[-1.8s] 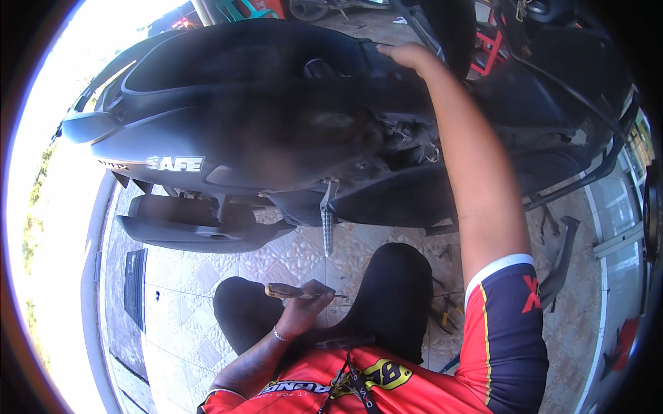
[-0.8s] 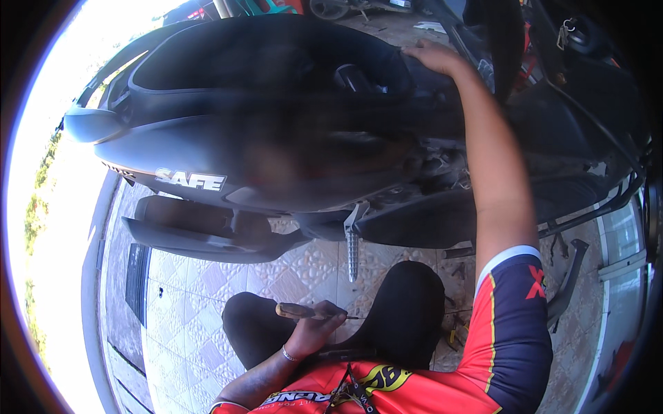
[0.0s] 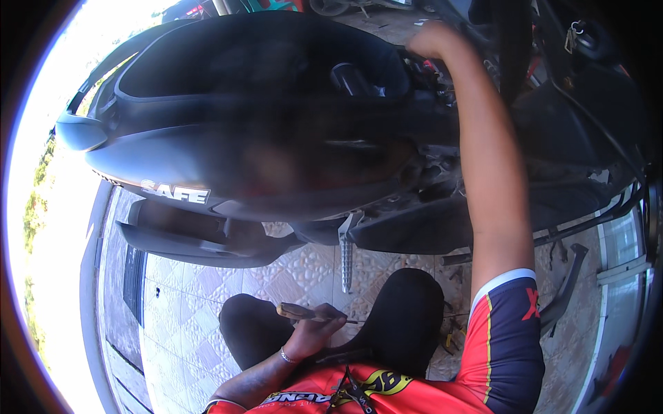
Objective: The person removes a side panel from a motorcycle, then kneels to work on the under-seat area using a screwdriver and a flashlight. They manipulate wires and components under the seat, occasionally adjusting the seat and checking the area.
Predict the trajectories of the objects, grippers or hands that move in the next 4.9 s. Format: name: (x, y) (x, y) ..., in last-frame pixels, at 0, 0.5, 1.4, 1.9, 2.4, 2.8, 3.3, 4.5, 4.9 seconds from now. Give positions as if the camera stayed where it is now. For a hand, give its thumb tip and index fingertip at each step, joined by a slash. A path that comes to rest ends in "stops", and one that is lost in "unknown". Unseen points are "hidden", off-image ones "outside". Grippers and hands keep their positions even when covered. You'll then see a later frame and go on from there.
yellow-brown handled screwdriver: (309, 315) (307, 317) (304, 314) (313, 326) (492, 321) (470, 349) stops
small black plastic cover panel: (420, 50) (418, 39) (415, 407) (419, 403) (425, 399) stops
black clamp with red wire: hidden hidden (462, 276) (462, 276) (462, 276) (462, 276) (459, 276) (474, 108) (469, 109)
left hand: (343, 319)/(342, 319) (343, 328)/(342, 326) (339, 324)/(340, 325) (348, 337)/(350, 326) (384, 345)/(377, 313) (381, 336)/(369, 302) (375, 332)/(357, 293) (386, 338)/(365, 293) (380, 339)/(356, 296)
right hand: (412, 46)/(421, 40) (412, 34)/(417, 21) (411, 402)/(414, 397) (350, 353)/(355, 343) (483, 334)/(488, 330) (463, 303)/(480, 302) (449, 278)/(458, 278) (468, 109)/(468, 113) (462, 89)/(463, 94)

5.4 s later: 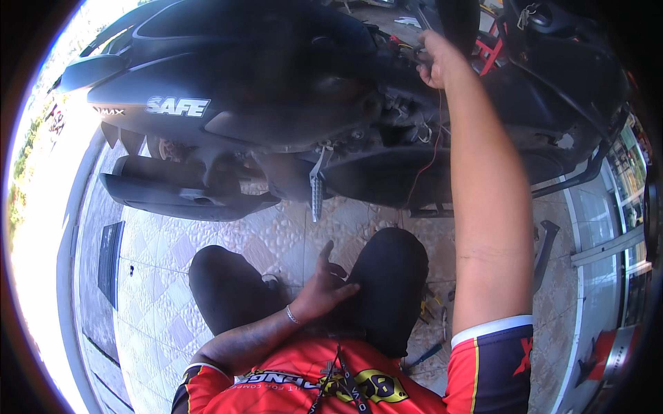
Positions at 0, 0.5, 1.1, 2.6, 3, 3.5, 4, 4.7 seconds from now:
test light probe: hidden hidden hidden (399, 255) (487, 239) (439, 19) (398, 16) (382, 6)
black clamp with red wire: (425, 57) (423, 57) (408, 46) hidden (412, 49) stops
left hand: (356, 288)/(327, 245) (353, 288)/(325, 245) (355, 290)/(325, 246) (340, 286)/(321, 245) (342, 285)/(317, 244) (348, 290)/(316, 249) (350, 289)/(314, 246) (347, 288)/(306, 250)
right hand: (415, 35)/(420, 46) (418, 36)/(413, 43) (405, 39)/(410, 38) (392, 262)/(392, 256) (481, 249)/(477, 240) (389, 29)/(398, 24) (400, 18)/(412, 20) (391, 20)/(401, 21)

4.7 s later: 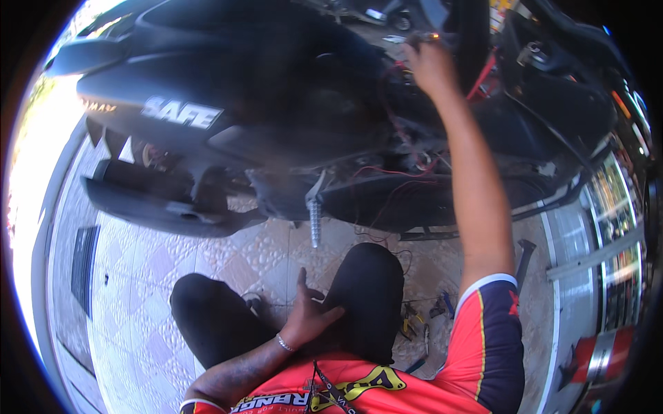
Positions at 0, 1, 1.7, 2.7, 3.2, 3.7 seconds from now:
test light probe: (416, 38) (315, 260) (336, 237) (368, 225) (371, 214) (394, 183)
left hand: (341, 311)/(298, 272) (331, 287)/(335, 290) (348, 267)/(351, 269) (376, 252)/(377, 257) (376, 244)/(377, 247) (402, 222)/(404, 221)
right hand: (404, 47)/(412, 49) (418, 246)/(412, 206) (531, 50)/(538, 41) (534, 49)/(538, 47) (552, 39)/(561, 38) unknown

